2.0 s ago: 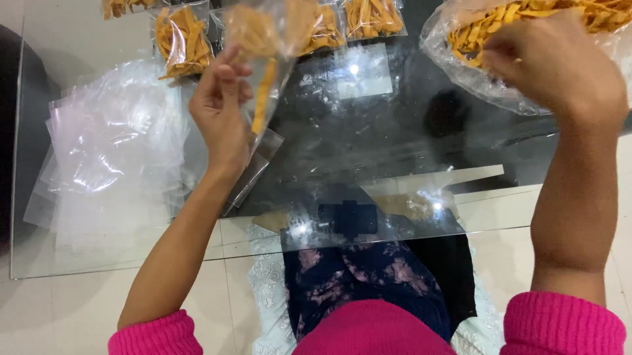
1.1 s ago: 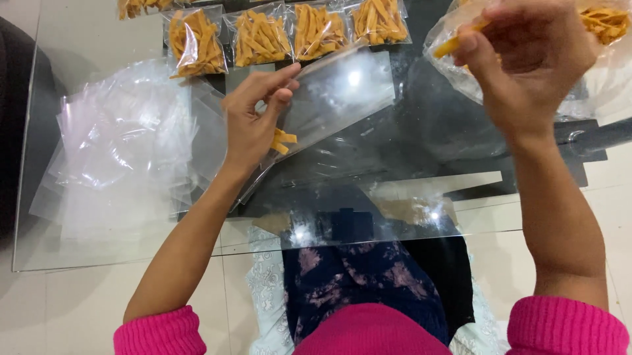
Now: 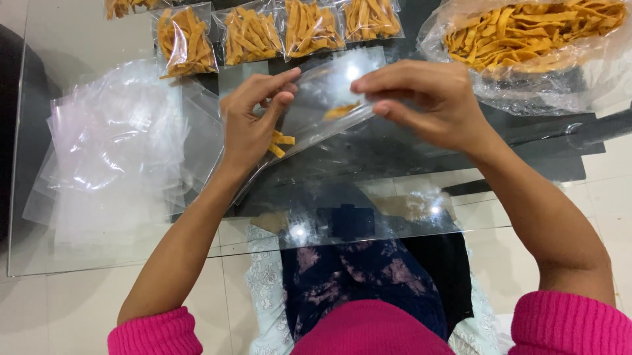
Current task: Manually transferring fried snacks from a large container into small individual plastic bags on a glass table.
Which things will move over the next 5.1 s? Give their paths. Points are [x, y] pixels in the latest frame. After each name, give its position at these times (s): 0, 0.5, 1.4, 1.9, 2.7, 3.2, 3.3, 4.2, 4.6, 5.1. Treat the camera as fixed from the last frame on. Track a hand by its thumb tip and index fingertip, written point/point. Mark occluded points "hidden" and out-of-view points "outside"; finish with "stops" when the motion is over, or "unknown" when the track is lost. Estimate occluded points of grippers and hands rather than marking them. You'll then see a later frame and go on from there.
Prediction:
small clear plastic bag being filled: [314, 106] [303, 90] [306, 98] [314, 105] [304, 89] [311, 93] [312, 92] [317, 109] [312, 106] [349, 72]
short fried snack strip: [342, 110] [290, 121] [292, 124] [301, 131] hidden hidden hidden hidden hidden hidden
long curved fried snack strip: hidden hidden hidden [393, 67] [287, 98] [298, 111] [299, 112] [307, 121] [300, 121] hidden
flat fried snack strip: hidden hidden hidden hidden hidden hidden hidden [379, 79] [320, 106] hidden
left hand: [291, 94]/[295, 71] [268, 80]/[274, 57] [278, 84]/[280, 62] [291, 93]/[295, 72] [273, 82]/[276, 60] [275, 86]/[280, 62] [277, 86]/[281, 63] [295, 96]/[298, 74] [282, 91]/[293, 75] [231, 88]/[224, 77]
right hand: [372, 112]/[361, 91] [499, 46]/[482, 27] [460, 22]/[470, 25] [398, 94]/[390, 69] [524, 35]/[510, 19] [511, 45]/[501, 36] [513, 37]/[504, 43] [389, 73]/[386, 68] [368, 125]/[361, 84] [392, 69]/[394, 67]

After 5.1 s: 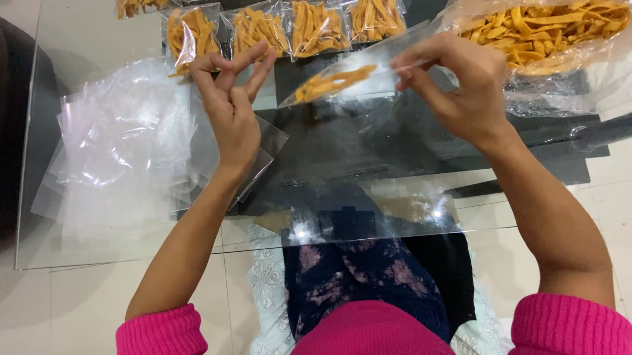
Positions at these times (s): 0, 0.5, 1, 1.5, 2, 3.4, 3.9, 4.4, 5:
small clear plastic bag being filled: [355, 71] [353, 73] [334, 83] [336, 77] [334, 68] [290, 58] [313, 57] [325, 66] [340, 79]
left hand: [240, 85]/[234, 74] [319, 114]/[300, 61] [326, 117]/[239, 40] [313, 103]/[286, 52] [304, 94]/[282, 52] [267, 78]/[270, 49] [286, 89]/[277, 51] [294, 94]/[286, 55] [309, 105]/[303, 66]
right hand: [398, 68]/[399, 66] [437, 37]/[431, 32] [398, 76]/[375, 37] [460, 34]/[433, 24] [524, 48]/[506, 33] outside/[478, 9] [518, 55]/[512, 33] [487, 45]/[493, 34] [481, 25]/[476, 24]

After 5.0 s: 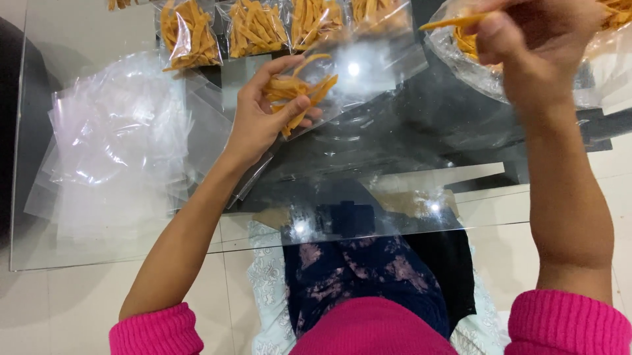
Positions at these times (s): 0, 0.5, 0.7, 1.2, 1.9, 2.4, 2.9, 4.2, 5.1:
small clear plastic bag being filled: [341, 74] [306, 55] [338, 65] [338, 70] [308, 53] [331, 63] [335, 65] [334, 72] [368, 77]
left hand: [309, 100]/[302, 61] [283, 84]/[276, 46] [302, 97]/[296, 55] [304, 99]/[294, 56] [287, 84]/[271, 46] [298, 92]/[286, 50] [300, 96]/[290, 53] [303, 100]/[296, 63] [402, 216]/[407, 196]
right hand: [488, 17]/[481, 17] [479, 34]/[494, 33] [491, 46]/[490, 39] [472, 36]/[471, 34] [465, 38]/[457, 34] [486, 35]/[483, 34] [486, 34]/[485, 33] [398, 94]/[386, 88] [420, 42]/[421, 59]

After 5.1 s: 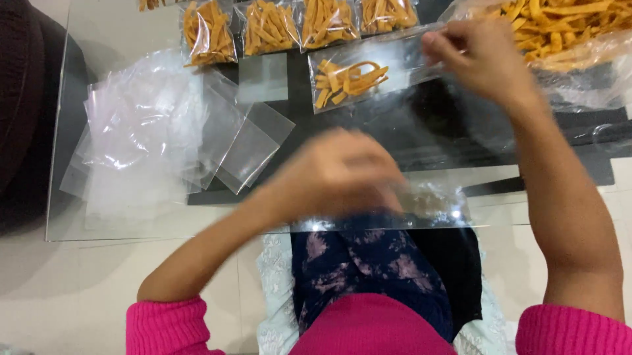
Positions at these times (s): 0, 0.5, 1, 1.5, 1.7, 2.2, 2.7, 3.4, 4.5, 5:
small clear plastic bag being filled: [373, 71] [382, 72] [382, 72] [382, 71] [379, 73] [370, 62] [366, 61] [363, 42] [355, 77] [348, 61]
long fried snack strip: hidden hidden hidden hidden [482, 48] [452, 23] [397, 68] [385, 31] hidden hidden
left hand: [390, 203]/[396, 184] outside [377, 119]/[367, 61] [354, 110]/[338, 42] [351, 110]/[337, 47] [340, 89]/[328, 45] [339, 88]/[324, 41] [325, 83]/[317, 38] [336, 96]/[282, 24] [326, 90]/[304, 31]

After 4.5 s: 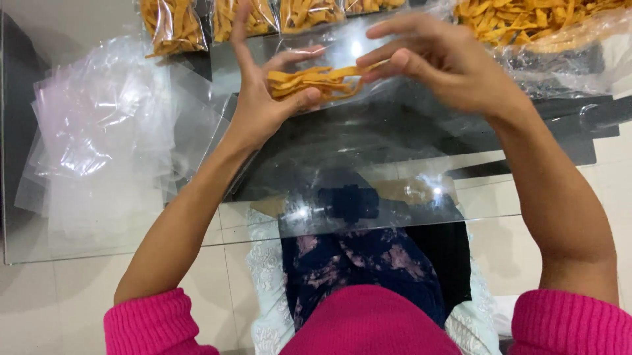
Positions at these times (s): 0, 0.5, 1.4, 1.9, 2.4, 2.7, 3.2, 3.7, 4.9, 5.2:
small clear plastic bag being filled: [341, 71] [333, 51] [339, 49] [345, 56] [354, 64] [300, 7] [333, 30] [336, 52] [352, 81] [352, 80]
small bunch of fried snack strips: hidden hidden outside [413, 22] [404, 24] hidden hidden hidden hidden hidden
left hand: [321, 93]/[253, 12] [309, 86]/[280, 19] [307, 87]/[279, 19] [313, 94]/[290, 24] [320, 104]/[299, 29] [290, 68]/[250, 4] [303, 82]/[266, 7] [304, 84]/[279, 15] [320, 107]/[314, 47] [324, 106]/[322, 63]
right hand: [397, 61]/[369, 40] outside/[466, 18] outside [412, 38]/[415, 12] [419, 31]/[433, 15] [463, 1]/outside unknown

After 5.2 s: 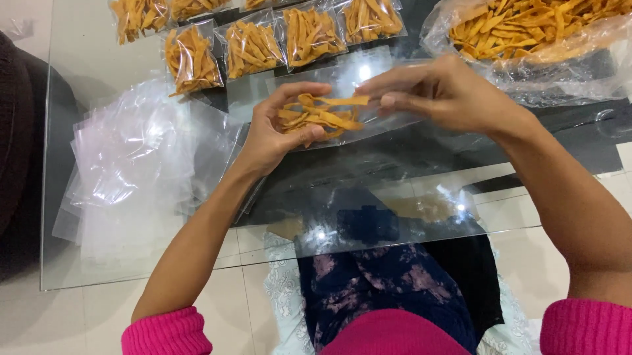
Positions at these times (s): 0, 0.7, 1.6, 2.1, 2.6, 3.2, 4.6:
small clear plastic bag being filled: [351, 105] [315, 55] [335, 78] [334, 87] [342, 76] [338, 66] [339, 72]
left hand: [326, 130]/[322, 92] [278, 91]/[257, 44] [299, 104]/[279, 56] [303, 106]/[283, 59] [308, 114]/[281, 51] [302, 102]/[282, 73] [295, 94]/[290, 71]
right hand: [381, 107]/[359, 93] [506, 22]/[491, 6] unknown

